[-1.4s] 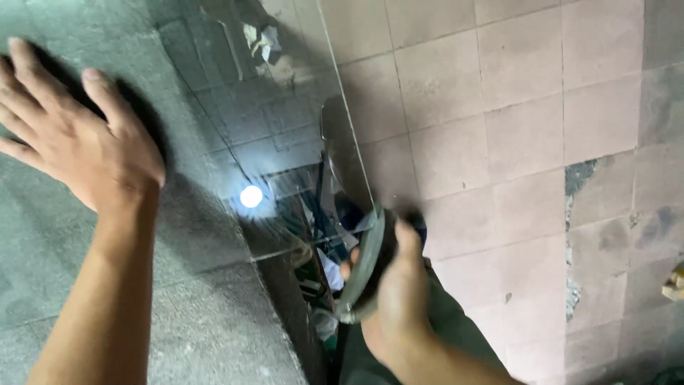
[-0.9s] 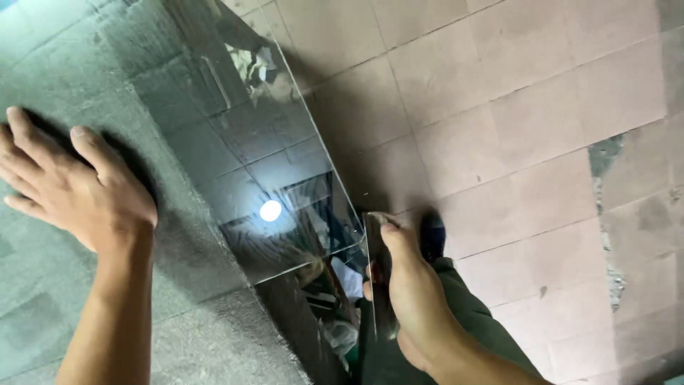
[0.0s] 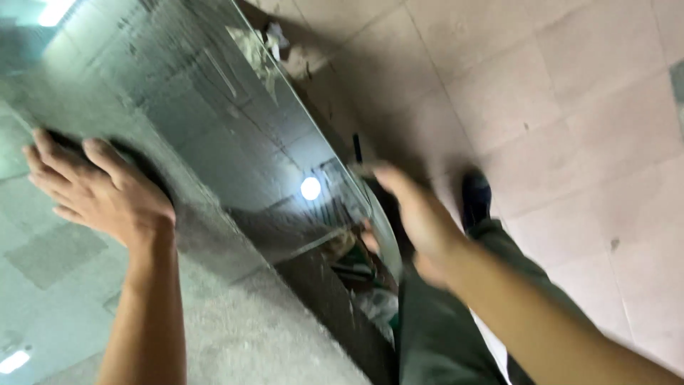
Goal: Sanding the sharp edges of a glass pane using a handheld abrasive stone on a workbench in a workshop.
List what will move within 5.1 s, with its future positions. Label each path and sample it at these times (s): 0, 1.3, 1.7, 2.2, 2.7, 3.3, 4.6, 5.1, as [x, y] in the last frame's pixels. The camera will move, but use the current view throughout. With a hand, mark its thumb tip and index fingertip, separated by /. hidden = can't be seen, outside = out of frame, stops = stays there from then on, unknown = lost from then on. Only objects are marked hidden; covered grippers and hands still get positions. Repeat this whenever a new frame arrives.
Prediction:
half-round grey abrasive stone: [382, 225] [378, 233] [387, 203] [381, 195] [371, 191] [380, 214] [371, 221] [359, 232]
left hand: [83, 146]/[35, 133] [88, 143]/[27, 139] [75, 139]/[29, 135] [85, 147]/[50, 135] [93, 145]/[58, 144] [81, 137]/[41, 140] [83, 150]/[22, 138] [77, 147]/[10, 135]
right hand: [378, 171]/[356, 192] [376, 172]/[358, 211] [377, 151]/[368, 167] [368, 148]/[361, 165] [371, 140]/[358, 160] [370, 153]/[351, 184] [399, 185]/[377, 186] [386, 178]/[361, 196]

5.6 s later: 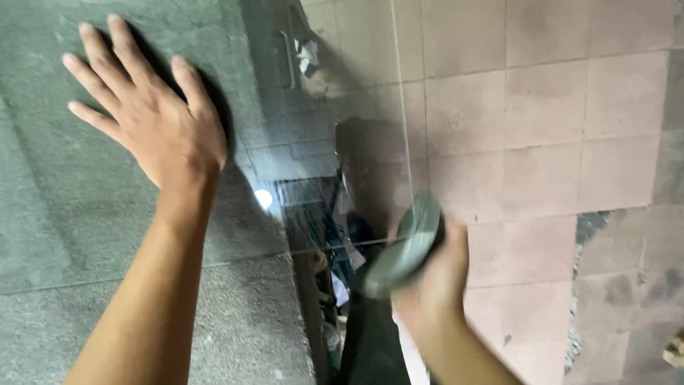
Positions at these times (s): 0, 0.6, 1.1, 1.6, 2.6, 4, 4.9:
half-round grey abrasive stone: [405, 247] [393, 273] [401, 257] [403, 243] [428, 211] [427, 213] [413, 257]
left hand: [177, 63]/[108, 16] [178, 57]/[110, 15] [173, 61]/[114, 29] [167, 56]/[105, 24] [168, 49]/[100, 20] [177, 54]/[114, 25] [181, 62]/[117, 20]
right hand: [442, 215]/[419, 209] [422, 240]/[380, 235] [441, 247]/[430, 236] [412, 251]/[435, 233] [434, 212]/[457, 182] [464, 183]/[441, 185] [440, 216]/[421, 227]

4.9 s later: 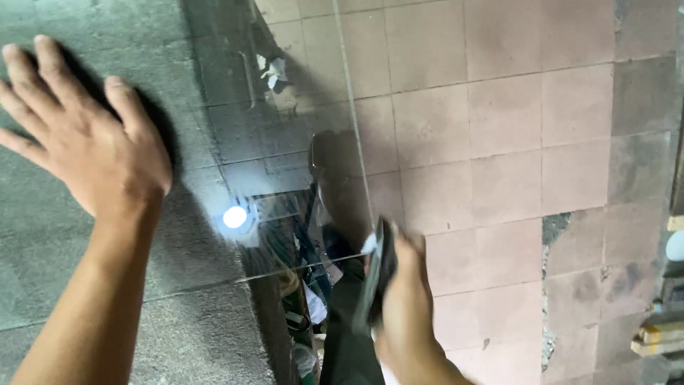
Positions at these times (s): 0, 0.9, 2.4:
half-round grey abrasive stone: [375, 276] [441, 336] [366, 261]
left hand: [115, 82]/[38, 38] [308, 190]/[299, 190] [239, 4]/outside
right hand: [400, 232]/[382, 244] [453, 306]/[426, 303] [394, 233]/[358, 222]

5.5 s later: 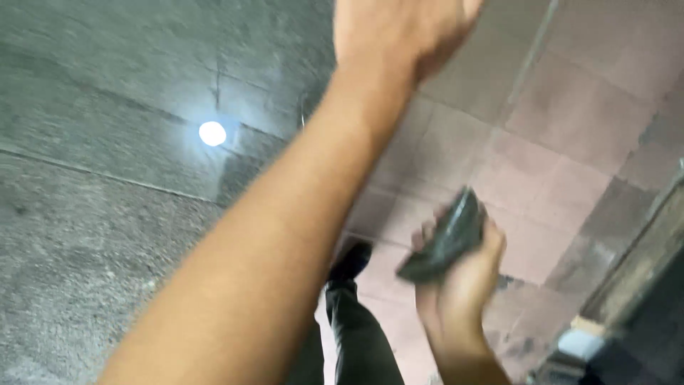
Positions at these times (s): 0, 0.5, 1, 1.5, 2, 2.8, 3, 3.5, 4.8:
half-round grey abrasive stone: [447, 240] [452, 214] [448, 243] [455, 245] [443, 259] [405, 272] [412, 266] [404, 259] [429, 272]
right hand: [484, 215]/[459, 197] [486, 176]/[457, 181] [478, 209]/[455, 205] [472, 196]/[446, 217] [471, 237]/[437, 218] [437, 266]/[410, 236] [452, 257]/[426, 233] [446, 247]/[432, 233] [491, 215]/[468, 216]

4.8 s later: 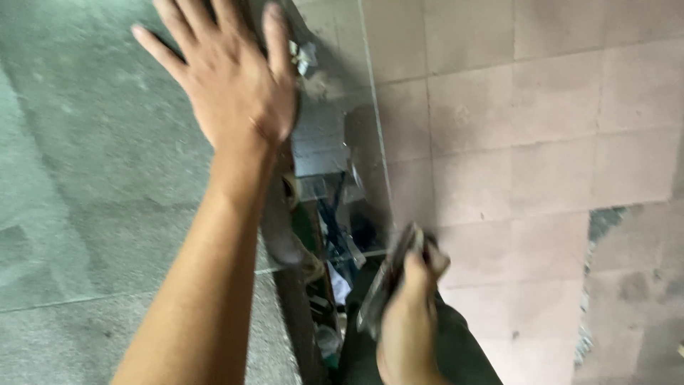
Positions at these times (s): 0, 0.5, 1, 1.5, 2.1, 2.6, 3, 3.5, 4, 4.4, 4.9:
half-round grey abrasive stone: [391, 278] [398, 272] [408, 271] [405, 367] [484, 358] [445, 312] [388, 288] [400, 238] [401, 228] [390, 262] [419, 248]
left hand: [273, 7]/outside [271, 11]/outside [278, 7]/outside [410, 214]/[397, 148] [428, 237]/[409, 220] [379, 186]/[366, 157] [297, 35]/outside [308, 33]/outside [319, 40]/outside [323, 40]/outside [299, 32]/outside
right hand: [428, 201]/[413, 210] [427, 243]/[407, 234] [430, 224]/[385, 212] [403, 342]/[378, 336] [492, 322]/[459, 327] [472, 294]/[434, 272] [432, 269]/[390, 236] [435, 226]/[396, 195] [433, 220]/[394, 192] [432, 230]/[396, 202] [447, 213]/[410, 198]

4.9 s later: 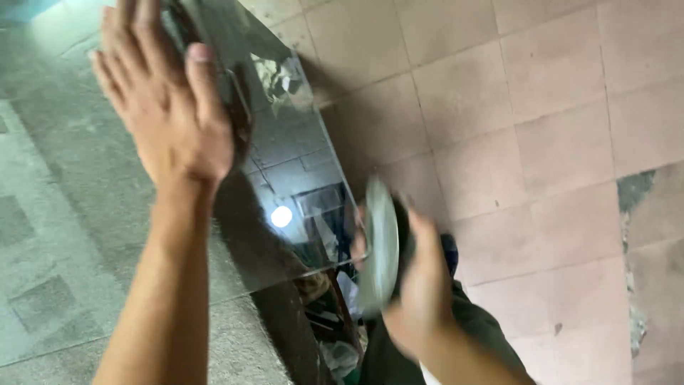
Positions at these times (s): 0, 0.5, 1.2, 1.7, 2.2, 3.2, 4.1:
half-round grey abrasive stone: [383, 248] [366, 238] [497, 356] [484, 353] [398, 301] [351, 282] [379, 220]
left hand: [191, 45]/outside [186, 39]/outside [367, 251]/[352, 246] [368, 254]/[347, 243] [308, 208]/[273, 173] [197, 95]/[128, 31] [186, 99]/[146, 44]
right hand: [405, 206]/[367, 196] [379, 199]/[341, 200] [513, 318]/[470, 304] [501, 318]/[462, 302] [431, 280]/[393, 255] [388, 237]/[359, 227] [399, 195]/[380, 194]

